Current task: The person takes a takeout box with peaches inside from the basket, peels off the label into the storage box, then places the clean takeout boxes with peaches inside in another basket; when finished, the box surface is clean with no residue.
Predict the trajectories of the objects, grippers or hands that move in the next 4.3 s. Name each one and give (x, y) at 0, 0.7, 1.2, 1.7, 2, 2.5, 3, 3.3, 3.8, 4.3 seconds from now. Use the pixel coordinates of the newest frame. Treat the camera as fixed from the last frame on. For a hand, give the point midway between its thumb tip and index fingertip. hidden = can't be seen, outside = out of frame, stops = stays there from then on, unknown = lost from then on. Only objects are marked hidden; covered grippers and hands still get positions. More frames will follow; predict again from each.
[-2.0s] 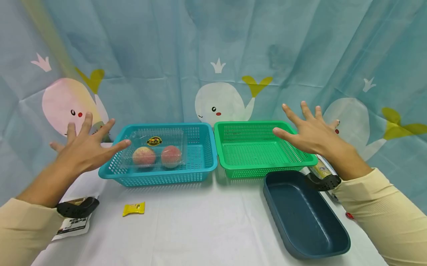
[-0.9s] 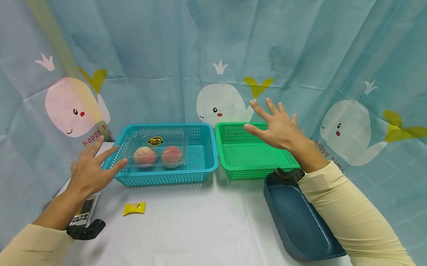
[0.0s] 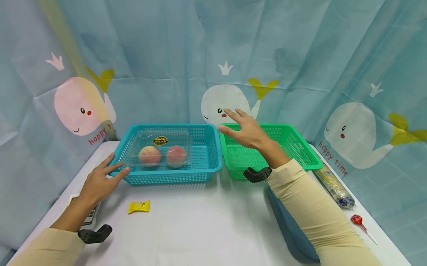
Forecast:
clear plastic takeout box with two peaches: (162, 149) (162, 149) (162, 149) (162, 149) (161, 149) (162, 148) (165, 145) (170, 139) (181, 141) (197, 156)
round black and gold label sticker: (160, 140) (160, 140) (160, 140) (160, 140) (160, 140) (160, 139) (165, 134) (170, 128) (181, 128) (198, 141)
right hand: (219, 117) (191, 131) (184, 136) (178, 140) (176, 143) (175, 140) (183, 133) (191, 127) (208, 128) (230, 144)

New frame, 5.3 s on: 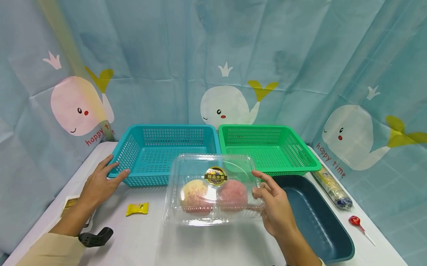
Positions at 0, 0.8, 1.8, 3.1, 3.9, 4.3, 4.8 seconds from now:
clear plastic takeout box with two peaches: (214, 190) (216, 208) (216, 213) stops
round black and gold label sticker: (216, 177) (217, 196) (217, 201) stops
left hand: (116, 167) (116, 167) (112, 164) (163, 190) (186, 202) (188, 207) (188, 208)
right hand: (250, 182) (248, 200) (245, 205) (247, 205) (247, 205) (248, 202) (264, 169)

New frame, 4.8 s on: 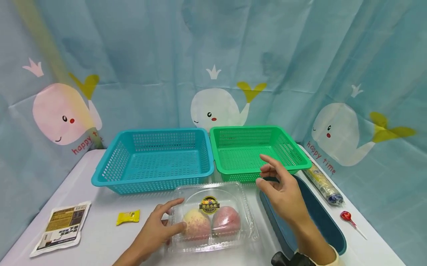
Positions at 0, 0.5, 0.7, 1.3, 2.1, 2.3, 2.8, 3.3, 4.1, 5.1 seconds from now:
round black and gold label sticker: (209, 205) (209, 205) (209, 205) (210, 205) (209, 204) (209, 204) (211, 204) (215, 194) (255, 187) (289, 211)
right hand: (255, 170) (220, 172) (211, 183) (204, 198) (206, 199) (207, 199) (208, 198) (214, 187) (249, 181) (285, 205)

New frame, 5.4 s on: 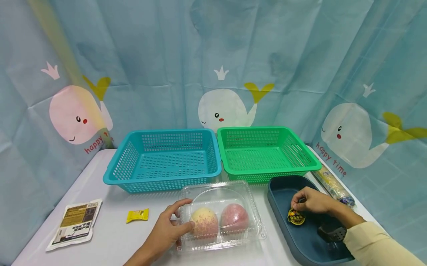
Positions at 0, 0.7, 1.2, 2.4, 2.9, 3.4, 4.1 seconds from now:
clear plastic takeout box with two peaches: (218, 216) (218, 216) (218, 217) (216, 216) (227, 184) (254, 148) (264, 147)
left hand: (189, 214) (189, 214) (189, 214) (180, 218) (187, 185) (221, 142) (242, 139)
right hand: (292, 210) (295, 186) (310, 156) (304, 164) stops

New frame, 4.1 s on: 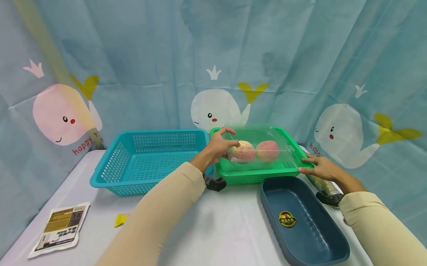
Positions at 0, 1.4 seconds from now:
clear plastic takeout box with two peaches: (256, 148) (267, 156)
left hand: (234, 140) (243, 156)

